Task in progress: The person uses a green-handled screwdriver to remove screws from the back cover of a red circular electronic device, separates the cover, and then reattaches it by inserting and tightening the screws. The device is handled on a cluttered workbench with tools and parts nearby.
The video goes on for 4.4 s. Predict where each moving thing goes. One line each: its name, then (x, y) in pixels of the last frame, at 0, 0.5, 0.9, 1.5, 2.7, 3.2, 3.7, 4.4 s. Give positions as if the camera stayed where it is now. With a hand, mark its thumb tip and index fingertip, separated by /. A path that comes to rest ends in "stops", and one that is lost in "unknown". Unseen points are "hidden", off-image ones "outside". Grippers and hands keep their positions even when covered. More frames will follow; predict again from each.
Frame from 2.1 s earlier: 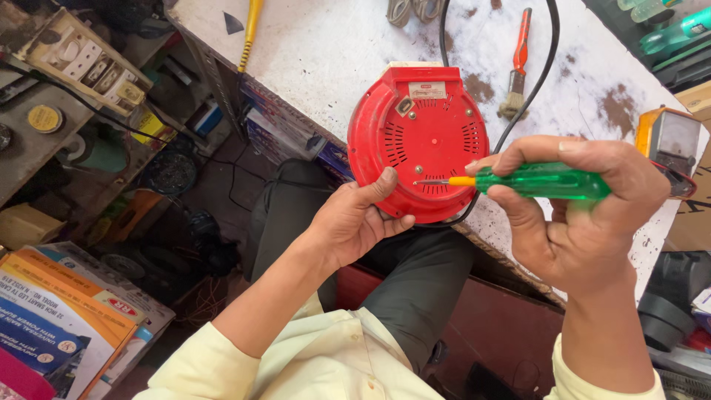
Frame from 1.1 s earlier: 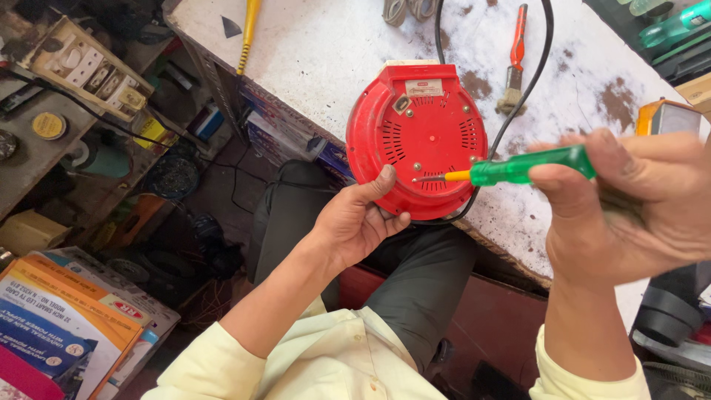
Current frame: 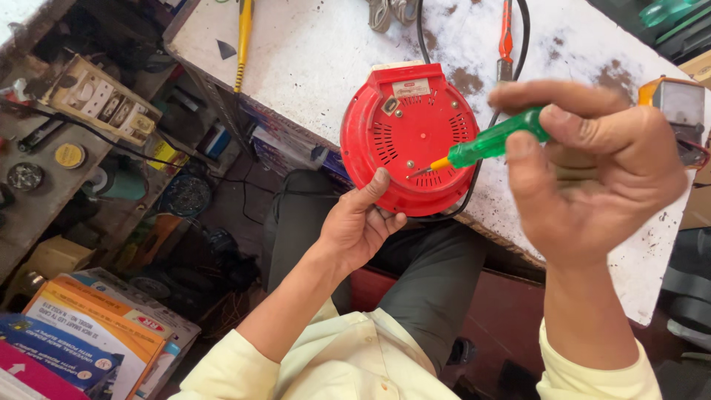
right hand: (510, 149)/(559, 142) (494, 150)/(556, 141) (496, 146)/(560, 141) (518, 132)/(554, 137) (505, 139)/(557, 137) (497, 148)/(562, 132) (520, 136)/(571, 138) (526, 127)/(582, 123)

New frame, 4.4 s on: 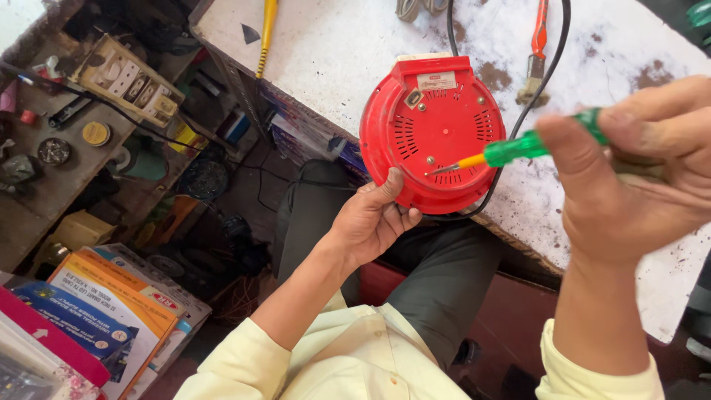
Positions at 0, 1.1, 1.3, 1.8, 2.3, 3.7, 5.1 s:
green-handled screwdriver: (513, 150) (516, 158) (512, 148) (517, 149) (522, 157) (533, 182) (466, 292)
red round device body with transformer: (432, 136) (432, 136) (433, 137) (435, 139) (439, 137) (493, 138) (529, 180)
left hand: (392, 168)/(414, 169) (395, 175)/(418, 172) (395, 175)/(419, 173) (394, 178)/(415, 173) (393, 176)/(413, 171) (424, 162)/(415, 144) (425, 224)/(430, 225)
right hand: (555, 129)/(616, 127) (553, 135)/(612, 129) (556, 145)/(598, 124) (561, 133)/(613, 143) (552, 134)/(611, 132) (521, 138)/(520, 125) (460, 256)/(454, 256)

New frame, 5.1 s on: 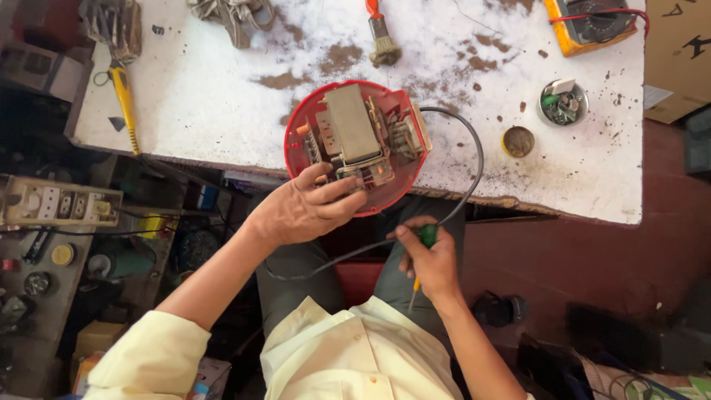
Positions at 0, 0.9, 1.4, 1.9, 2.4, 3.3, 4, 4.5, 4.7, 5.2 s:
green-handled screwdriver: (422, 258) (516, 207) (543, 177) hidden hidden (585, 170) (344, 153) (280, 117) (259, 116) (224, 134)
red bowl-shaped cover: hidden hidden hidden outside outside (240, 104) (188, 117) (200, 111) stops
left hand: (342, 213)/(346, 212) (289, 202)/(282, 192) (232, 193)/(219, 184) outside outside (183, 114)/(197, 113) (246, 215)/(229, 202) (272, 162)/(263, 144) (271, 162)/(268, 145) (274, 164)/(268, 151)
right hand: (401, 226)/(401, 228) (512, 191)/(531, 169) (510, 177)/(523, 158) (473, 138)/(482, 125) unknown

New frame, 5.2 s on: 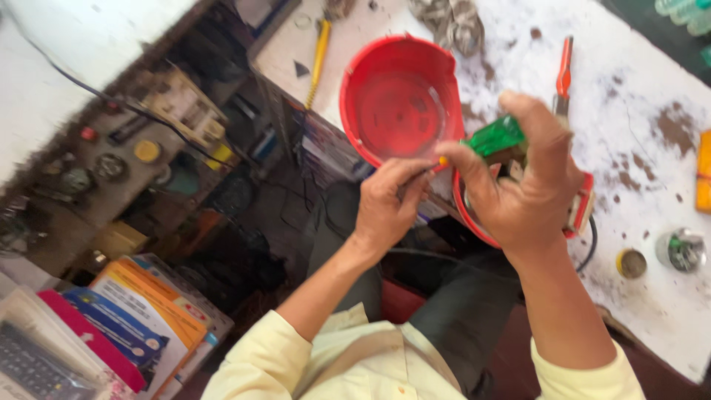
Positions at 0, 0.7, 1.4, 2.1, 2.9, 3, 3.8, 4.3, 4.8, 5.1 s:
green-handled screwdriver: (475, 146) (455, 166) (459, 152) (608, 160) (386, 97) (385, 95) (380, 85) (353, 88) (364, 86) (443, 36)
left hand: (425, 177)/(429, 164) (430, 174)/(423, 173) (426, 180)/(425, 166) (386, 129)/(381, 124) (357, 143)/(357, 125) (358, 144)/(358, 126) (361, 140)/(358, 128) (361, 135)/(356, 128) (364, 137)/(359, 126) (372, 132)/(353, 132)
right hand: (447, 148)/(511, 108) (473, 164)/(464, 122) (487, 146)/(489, 88) (649, 166)/(654, 150) (384, 98)/(429, 51) (377, 87)/(431, 49) (369, 74)/(428, 48) (356, 79)/(354, 26) (369, 81)/(370, 27) (456, 16)/outside

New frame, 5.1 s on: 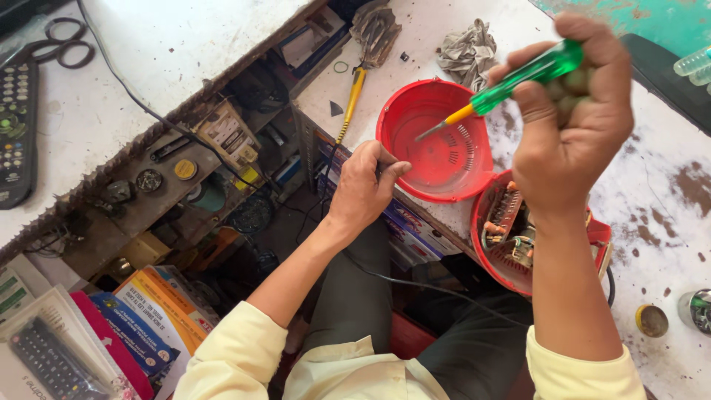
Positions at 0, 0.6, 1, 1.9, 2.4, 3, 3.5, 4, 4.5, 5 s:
green-handled screwdriver: (498, 93) (483, 69) (438, 58) (423, 56) (427, 55) (433, 48) (520, 27) (500, 29) stops
red bowl-shaped cover: (434, 140) (434, 140) (432, 142) (435, 146) (435, 148) (436, 148) (437, 148) (435, 155) (437, 157) (439, 160)
left hand: (407, 165)/(389, 163) (354, 98)/(357, 98) (388, 134)/(393, 105) (386, 136)/(392, 111) (387, 133)/(393, 111) (393, 114)/(396, 110) (381, 82)/(380, 86) (420, 103)/(447, 75) (412, 110)/(439, 88) (413, 113)/(438, 85)
right hand: (512, 78)/(551, 37) (503, 53)/(535, 19) (456, 40)/(471, 10) (434, 34)/(433, 3) (419, 47)/outside (435, 42)/outside (535, 9)/outside (502, 10)/outside (496, 5)/outside (490, 8)/outside

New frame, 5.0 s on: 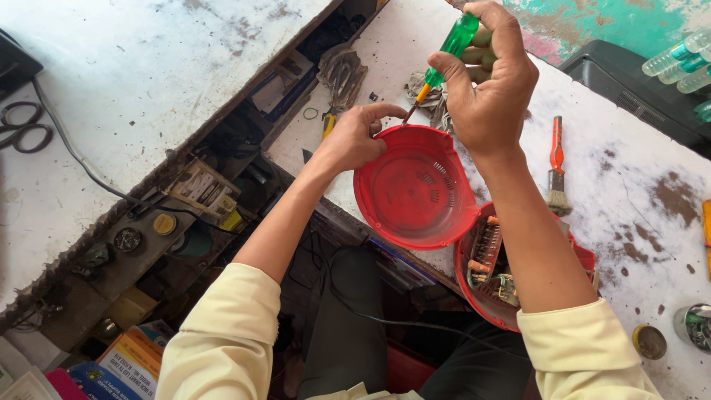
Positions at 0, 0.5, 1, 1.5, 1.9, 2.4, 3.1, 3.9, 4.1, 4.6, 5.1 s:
green-handled screwdriver: (440, 70) (432, 75) (431, 69) (430, 64) (529, 48) (495, 75) (490, 73) (475, 78) (467, 82) (467, 80) (507, 75)
left hand: (380, 145)/(403, 114) (384, 143)/(396, 123) (400, 132)/(401, 125) (406, 126)/(400, 118) (403, 94)/(395, 96) (424, 138)/(441, 114) (442, 134)/(441, 122) (437, 138)/(437, 125) (435, 139)/(436, 127) (436, 140)/(435, 128) (437, 136)/(430, 131)
right hand: (433, 49)/(468, 12) (425, 54)/(445, 10) (437, 47)/(441, 5) (447, 51)/outside (549, 23)/outside (510, 53)/(537, 22) (498, 55)/(520, 16) (476, 55)/(486, 15) (479, 54)/(479, 16) (475, 59)/(481, 9) (529, 46)/(545, 10)

